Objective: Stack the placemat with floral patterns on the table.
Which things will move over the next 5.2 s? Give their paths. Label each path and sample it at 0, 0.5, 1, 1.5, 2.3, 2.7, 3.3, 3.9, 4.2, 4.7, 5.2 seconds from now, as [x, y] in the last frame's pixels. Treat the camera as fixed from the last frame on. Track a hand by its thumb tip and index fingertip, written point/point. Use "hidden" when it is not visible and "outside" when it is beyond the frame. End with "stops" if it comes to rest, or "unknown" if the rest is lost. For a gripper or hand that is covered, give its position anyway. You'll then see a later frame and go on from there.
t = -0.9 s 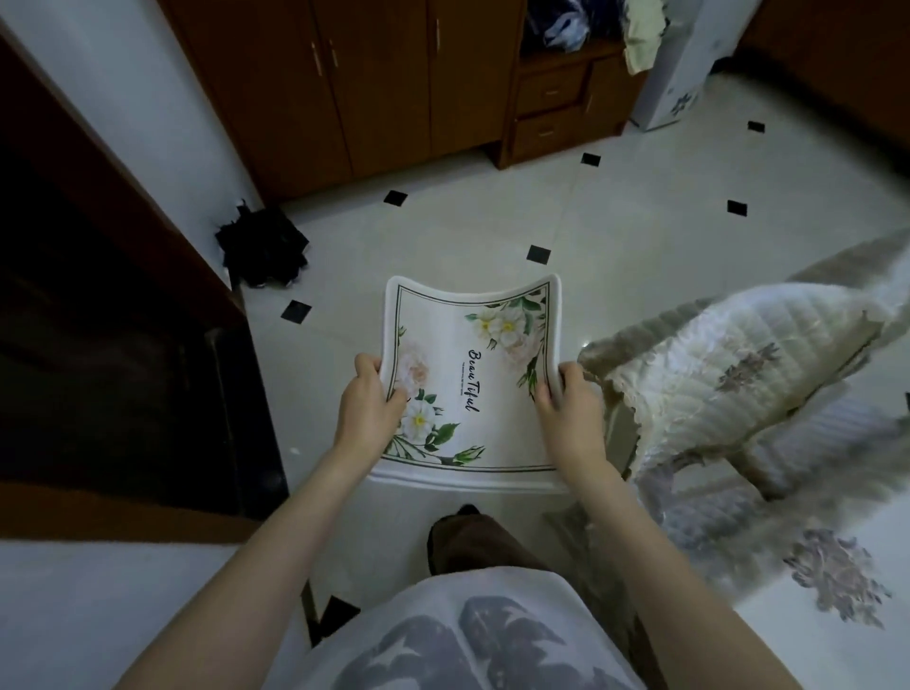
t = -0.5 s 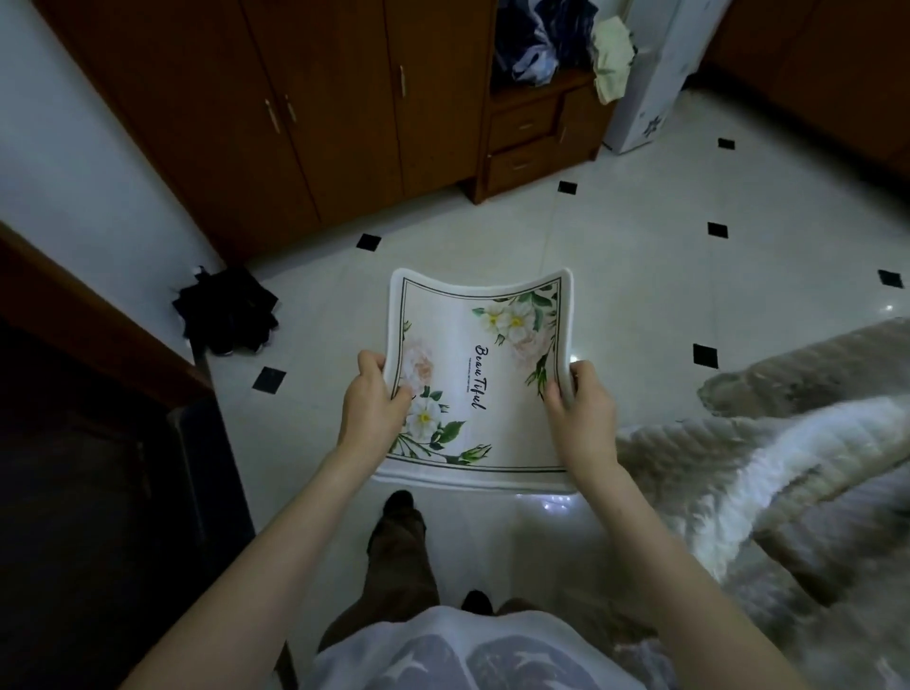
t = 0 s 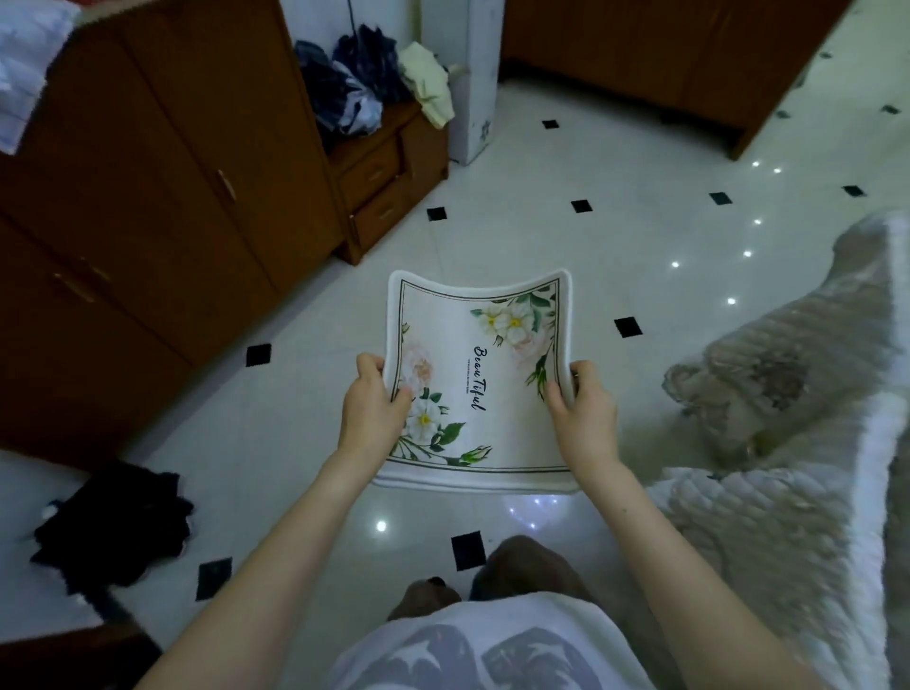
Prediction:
white floral placemat stack: [478, 384] [512, 252] [555, 146] [638, 84] [807, 72] [909, 70] outside outside outside outside outside
left hand: [406, 382]/[387, 368] [461, 245]/[450, 232] [515, 137]/[508, 123] [607, 72]/[607, 57] [783, 57]/[786, 43] [892, 55]/[897, 43] outside outside outside outside outside
right hand: [552, 382]/[563, 385] [568, 259]/[573, 265] [601, 156]/[604, 160] [673, 99]/[674, 104] [835, 94]/[837, 95] outside outside outside outside outside outside

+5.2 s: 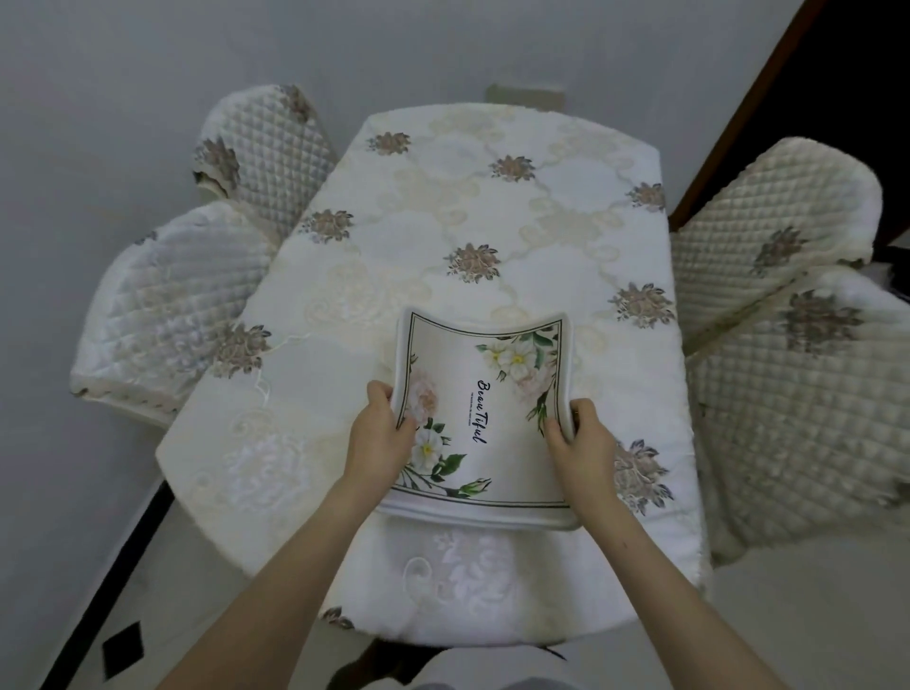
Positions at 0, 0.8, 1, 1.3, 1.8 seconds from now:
white floral placemat stack: [483, 420] [480, 401] stops

